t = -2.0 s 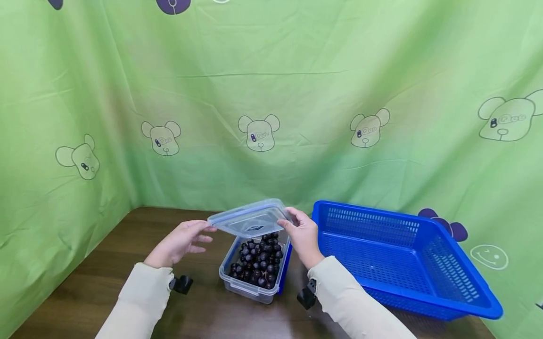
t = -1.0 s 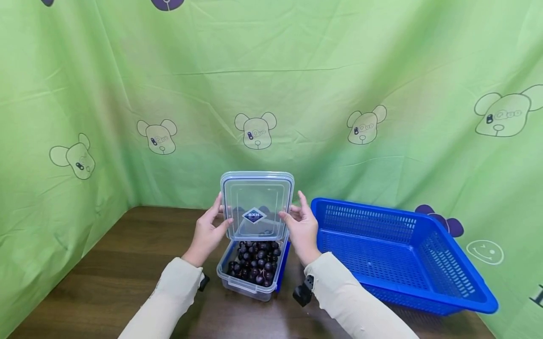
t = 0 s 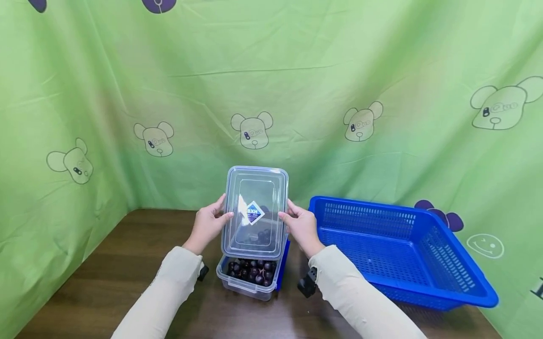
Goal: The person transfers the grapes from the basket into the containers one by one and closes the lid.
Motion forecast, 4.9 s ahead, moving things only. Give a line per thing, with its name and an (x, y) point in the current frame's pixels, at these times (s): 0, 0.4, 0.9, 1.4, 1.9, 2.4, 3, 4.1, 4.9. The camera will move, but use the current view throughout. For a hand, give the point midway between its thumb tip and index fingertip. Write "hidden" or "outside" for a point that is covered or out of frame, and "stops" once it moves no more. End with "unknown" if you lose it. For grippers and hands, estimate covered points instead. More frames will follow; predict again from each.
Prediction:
clear plastic lid with diamond label: (255, 212) (253, 221) (252, 226) (252, 235) (253, 240) (254, 243) (254, 245) (254, 248) (255, 249)
left hand: (243, 203) (244, 209) (246, 215) (250, 229) (248, 235) (248, 238) stops
right hand: (297, 206) (293, 212) (289, 220) (290, 235) (290, 241) (290, 245) (289, 247) (288, 254) (291, 249)

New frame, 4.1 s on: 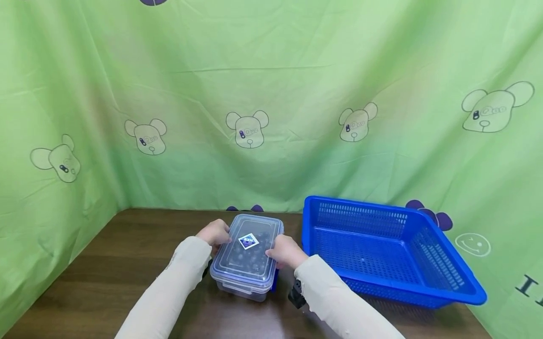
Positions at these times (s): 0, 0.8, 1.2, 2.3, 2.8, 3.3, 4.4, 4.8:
right hand: (283, 254) (286, 249) (291, 249) (286, 258) (290, 252) (293, 246) stops

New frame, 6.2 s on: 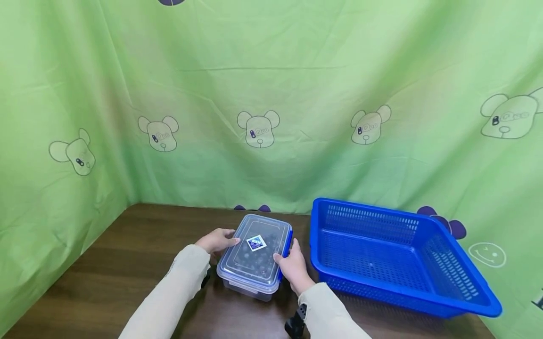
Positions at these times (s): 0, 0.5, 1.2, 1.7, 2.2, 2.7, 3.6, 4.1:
left hand: (250, 237) (247, 244) stops

